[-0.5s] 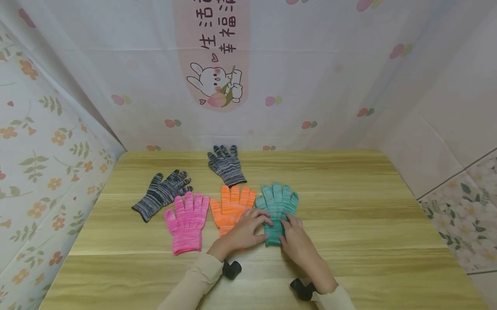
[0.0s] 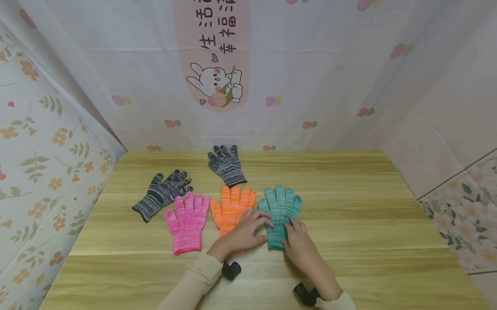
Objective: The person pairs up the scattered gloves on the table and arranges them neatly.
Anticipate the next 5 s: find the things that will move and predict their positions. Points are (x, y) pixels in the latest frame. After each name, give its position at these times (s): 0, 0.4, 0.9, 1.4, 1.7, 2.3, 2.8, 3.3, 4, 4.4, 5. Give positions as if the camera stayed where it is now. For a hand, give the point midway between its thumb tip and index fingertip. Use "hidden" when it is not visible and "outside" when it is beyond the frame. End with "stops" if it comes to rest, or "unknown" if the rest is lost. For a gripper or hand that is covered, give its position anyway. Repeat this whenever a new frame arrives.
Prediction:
dark gray striped glove: (227, 165) (227, 165) (227, 165) (227, 166) (227, 165) (291, 162) (326, 204) (330, 221) (325, 218) (328, 216) (332, 219)
left hand: (273, 234) (273, 232) (239, 207) (225, 226) (228, 225) (276, 209) (326, 240) (327, 247) (328, 243) (328, 242) (289, 217)
right hand: (286, 233) (287, 232) (260, 202) (242, 189) (243, 182) (309, 178) (338, 236) (337, 257) (327, 212) (340, 233) (347, 241)

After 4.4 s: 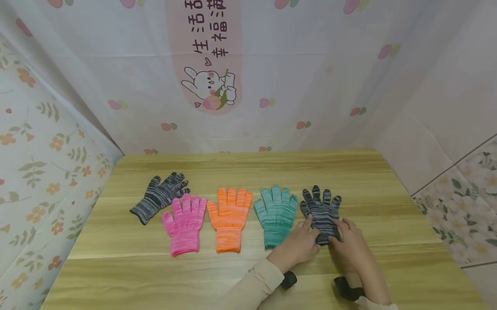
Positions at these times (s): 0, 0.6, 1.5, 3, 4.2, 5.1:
dark gray striped glove: (159, 195) (159, 195) (153, 192) (230, 159) (339, 191) (326, 214)
left hand: (323, 240) (283, 216) (144, 213) (225, 147) (337, 194) (320, 247)
right hand: (335, 231) (342, 238) (342, 242) (338, 244) (338, 245) (354, 232)

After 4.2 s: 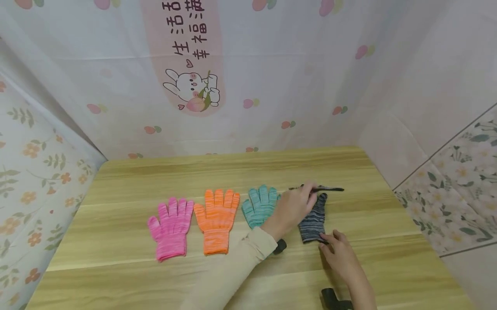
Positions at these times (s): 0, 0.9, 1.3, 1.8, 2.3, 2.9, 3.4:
dark gray striped glove: (322, 189) (312, 211) (309, 209) (304, 181) (308, 207) stops
left hand: (320, 192) (307, 245) (307, 244) (307, 245) (307, 247) (305, 241) (306, 246)
right hand: (324, 241) (339, 228) (326, 220) (323, 190) (329, 221) stops

